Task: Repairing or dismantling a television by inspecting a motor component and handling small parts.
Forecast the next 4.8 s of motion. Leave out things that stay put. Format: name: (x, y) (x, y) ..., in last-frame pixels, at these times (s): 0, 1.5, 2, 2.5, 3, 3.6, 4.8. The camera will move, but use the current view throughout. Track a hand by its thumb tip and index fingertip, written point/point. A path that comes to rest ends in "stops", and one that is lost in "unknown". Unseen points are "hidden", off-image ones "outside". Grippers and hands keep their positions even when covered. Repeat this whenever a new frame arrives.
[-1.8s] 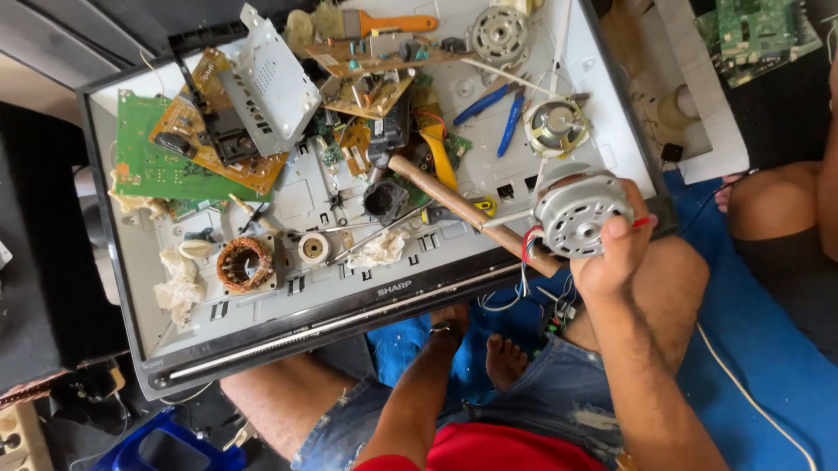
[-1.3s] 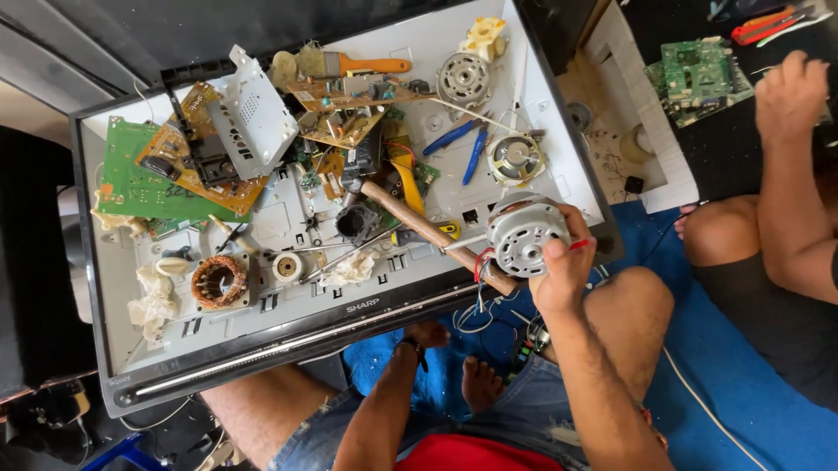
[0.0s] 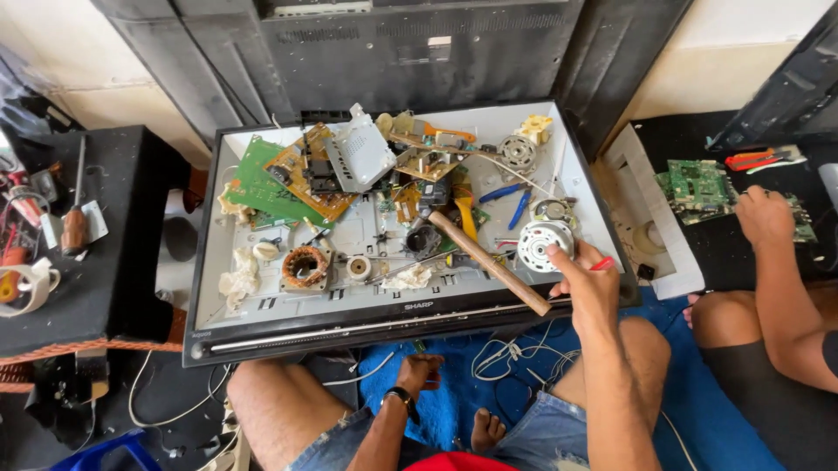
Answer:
silver electric motor with shaft and wires: (543, 247) (550, 245) (550, 245) (550, 245) (535, 241) (516, 302) (429, 262)
small red-handled screwdriver: (602, 264) (524, 355) (568, 359) (626, 371) (666, 368) hidden (592, 359)
thin silver screw: hidden hidden (535, 332) (584, 336) (615, 332) hidden (539, 323)
left hand: (436, 360)/(442, 361) (466, 377)/(468, 374) (487, 306)/(504, 312) (581, 271)/(532, 228) (566, 275)/(533, 211) (528, 339)/(519, 257) (389, 244)/(464, 274)
right hand: (553, 252)/(557, 239) (496, 346)/(487, 339) (538, 346)/(536, 327) (591, 348)/(589, 338) (627, 344)/(624, 327) (567, 311)/(550, 331) (549, 344)/(546, 318)

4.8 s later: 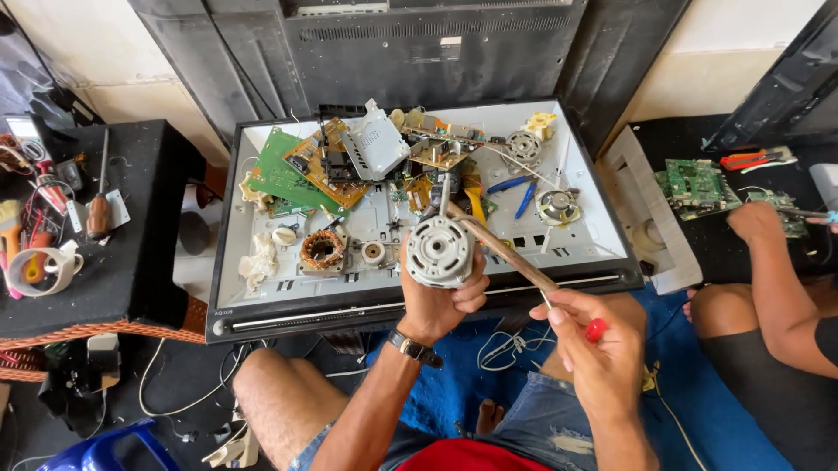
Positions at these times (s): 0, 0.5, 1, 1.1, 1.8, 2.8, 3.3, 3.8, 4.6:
silver electric motor with shaft and wires: (440, 251) (449, 260) (486, 294) (482, 299) (492, 330) (478, 310) (458, 284) (492, 288) (519, 291)
small red-handled screwdriver: (596, 330) (603, 325) (593, 327) (596, 327) (527, 320) (565, 307) (540, 311) hidden hidden
thin silver screw: (546, 300) (551, 300) (528, 296) (531, 305) hidden hidden hidden hidden hidden
left hand: (405, 230)/(476, 256) (408, 236)/(466, 262) (451, 271)/(481, 279) (461, 284)/(478, 292) (503, 340)/(485, 304) (467, 297)/(476, 293) (434, 267)/(451, 274) (431, 271)/(445, 268) (384, 264)/(377, 271)
right hand: (556, 318)/(552, 295) (560, 315)/(556, 300) (544, 317)/(543, 301) (547, 313)/(544, 300) (504, 308)/(494, 311) (528, 302)/(520, 292) (511, 300)/(497, 278) (530, 272)/(492, 257) (562, 270)/(504, 262)

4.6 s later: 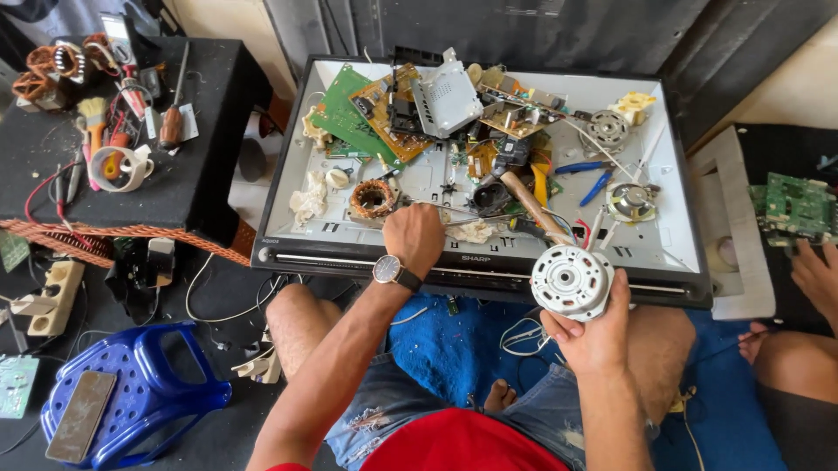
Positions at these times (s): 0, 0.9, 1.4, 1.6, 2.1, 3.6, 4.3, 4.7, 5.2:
silver electric motor with shaft and wires: (572, 281) (563, 302) (553, 299) (540, 305) (547, 325) (583, 315) (580, 309) (567, 301) (560, 303)
small red-handled screwdriver: hidden hidden (599, 307) hidden hidden (628, 342) (616, 336) (599, 330) (602, 329)
left hand: (434, 224)/(425, 230) (420, 224)/(415, 230) (423, 233)/(423, 238) (486, 303)/(482, 300) (554, 338)/(547, 336) (539, 327)/(543, 315) (538, 311)/(532, 307) (524, 313)/(522, 312) (527, 318)/(524, 305)
right hand: (633, 270)/(566, 248) (602, 303)/(569, 260) (557, 308)/(559, 263) (580, 291)/(542, 265) (573, 310)/(530, 274) (548, 345)/(604, 278) (542, 326)/(608, 274) (533, 319)/(596, 268) (536, 328)/(574, 273)

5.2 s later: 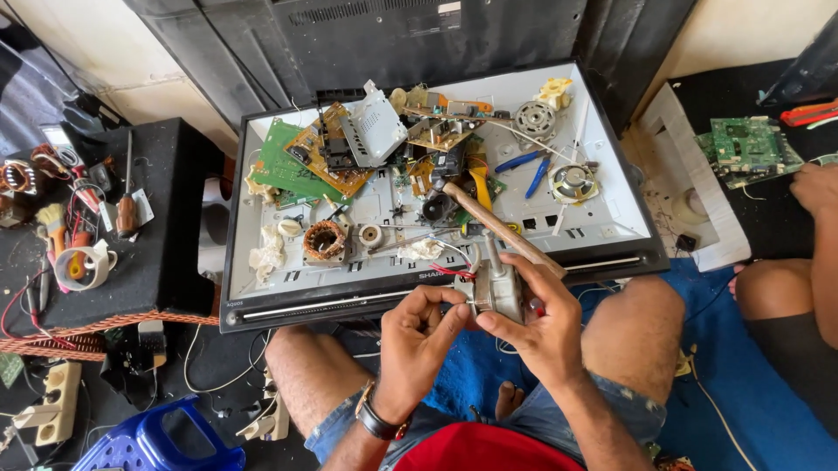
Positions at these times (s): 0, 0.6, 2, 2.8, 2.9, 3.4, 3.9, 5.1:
silver electric motor with shaft and wires: (494, 292) (488, 336) (459, 306) (425, 295) (424, 295) (430, 292) (418, 288) (418, 291)
small red-handled screwdriver: (537, 307) (527, 329) (490, 298) (499, 362) (486, 358) (475, 340) (485, 331) (521, 322)
left hand: (465, 313)/(461, 301) (468, 385)/(483, 350) (413, 288)/(470, 301) (380, 282)/(457, 268) (379, 284)/(462, 269) (385, 284)/(449, 263) (377, 284)/(442, 261) (383, 289)/(424, 267)
right hand: (476, 321)/(502, 260) (484, 395)/(468, 302) (442, 323)/(461, 264) (461, 341)/(468, 326) (453, 341)/(458, 322) (451, 330)/(455, 320) (445, 328)/(454, 314) (477, 304)/(475, 295)

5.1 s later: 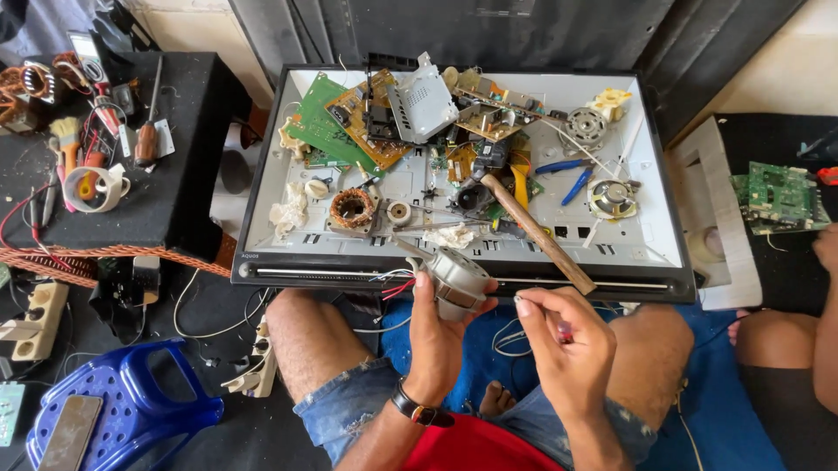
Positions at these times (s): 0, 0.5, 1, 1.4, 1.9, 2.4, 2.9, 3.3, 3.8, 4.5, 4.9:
silver electric motor with shaft and wires: (456, 283) (451, 282) (448, 282) (445, 282) (466, 292) (474, 325) (477, 335) (471, 358) (471, 382) (466, 382) (458, 362)
small red-handled screwdriver: (564, 334) (505, 321) (495, 332) (492, 331) (518, 324) (531, 355) (533, 341) (522, 347) (507, 361) (505, 364) (543, 325)
left hand: (422, 275)/(463, 260) (447, 291)/(448, 284) (446, 292)/(441, 286) (442, 292)/(438, 283) (451, 338)/(442, 285) (475, 368)/(458, 292) (491, 374)/(478, 302) (488, 380)/(474, 321) (471, 396)/(466, 349) (465, 392)/(464, 350) (462, 370)/(455, 334)
right hand: (520, 307)/(519, 298) (475, 303)/(474, 287) (467, 314)/(465, 291) (457, 333)/(463, 287) (471, 332)/(491, 275) (496, 366)/(489, 318) (503, 371)/(487, 317) (497, 384)/(479, 335) (489, 391)/(470, 353) (487, 396)/(472, 352) (523, 333)/(525, 313)

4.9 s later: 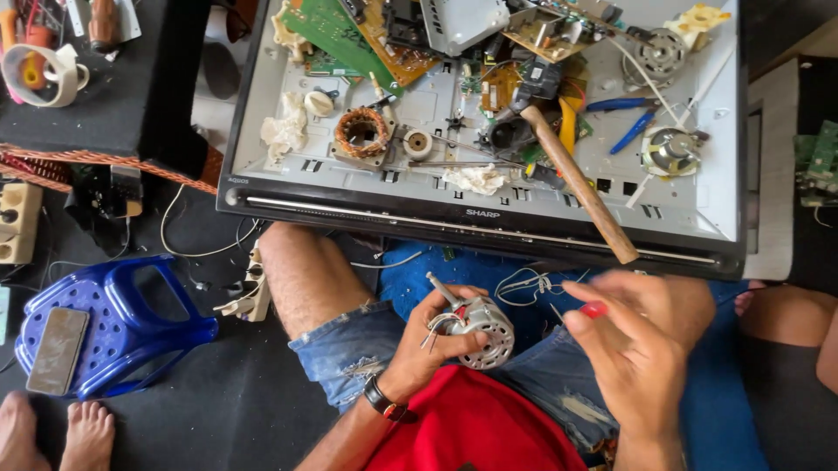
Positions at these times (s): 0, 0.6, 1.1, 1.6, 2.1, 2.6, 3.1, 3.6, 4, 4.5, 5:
silver electric motor with shaft and wires: (479, 332) (483, 321) (483, 322) (482, 320) (479, 318) (479, 319) (476, 311) (472, 307) (479, 312) stops
small red-handled screwdriver: (592, 310) (565, 344) (560, 337) (556, 339) (561, 343) (559, 339) (564, 333) (554, 344) (560, 358) (557, 371) (561, 377)
left hand: (483, 342)/(477, 299) (483, 328)/(477, 285) (482, 325)/(476, 285) (484, 324)/(476, 284) (482, 322)/(474, 281) (482, 323)/(475, 283) (491, 330)/(470, 282) (489, 326)/(466, 280) (489, 335)/(473, 284) stops
right hand: (566, 316)/(570, 292) (553, 348)/(555, 330) (546, 340)/(548, 322) (541, 344)/(542, 324) (545, 349)/(544, 331) (544, 342)/(544, 325) (548, 330)/(556, 319) (538, 344)/(549, 331) (544, 357)/(551, 332) (542, 360)/(549, 358) (545, 361)/(550, 356)

